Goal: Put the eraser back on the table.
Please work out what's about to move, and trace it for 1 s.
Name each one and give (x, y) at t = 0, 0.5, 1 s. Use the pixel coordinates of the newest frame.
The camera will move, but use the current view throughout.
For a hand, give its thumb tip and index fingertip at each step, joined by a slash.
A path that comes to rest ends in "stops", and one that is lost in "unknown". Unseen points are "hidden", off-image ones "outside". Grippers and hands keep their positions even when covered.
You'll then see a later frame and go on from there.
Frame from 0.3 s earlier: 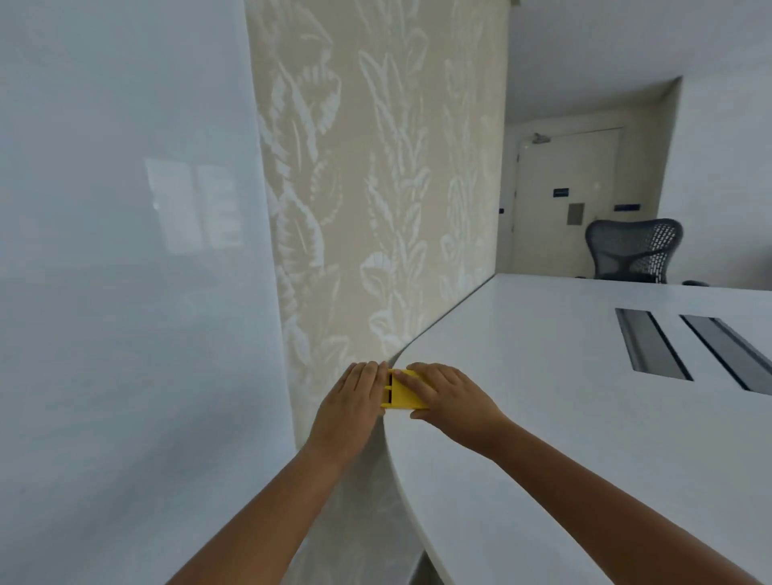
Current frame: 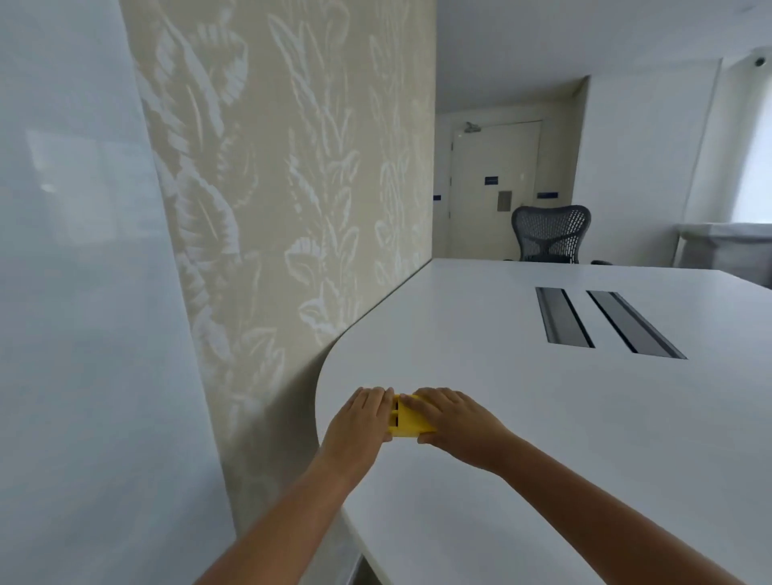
yellow whiteboard eraser: (405, 415) (452, 458) (454, 464)
left hand: (395, 423)/(394, 378) (439, 460)/(440, 418) (441, 464)/(441, 422)
right hand: (417, 436)/(402, 391) (464, 472)/(447, 429) (467, 471)/(455, 433)

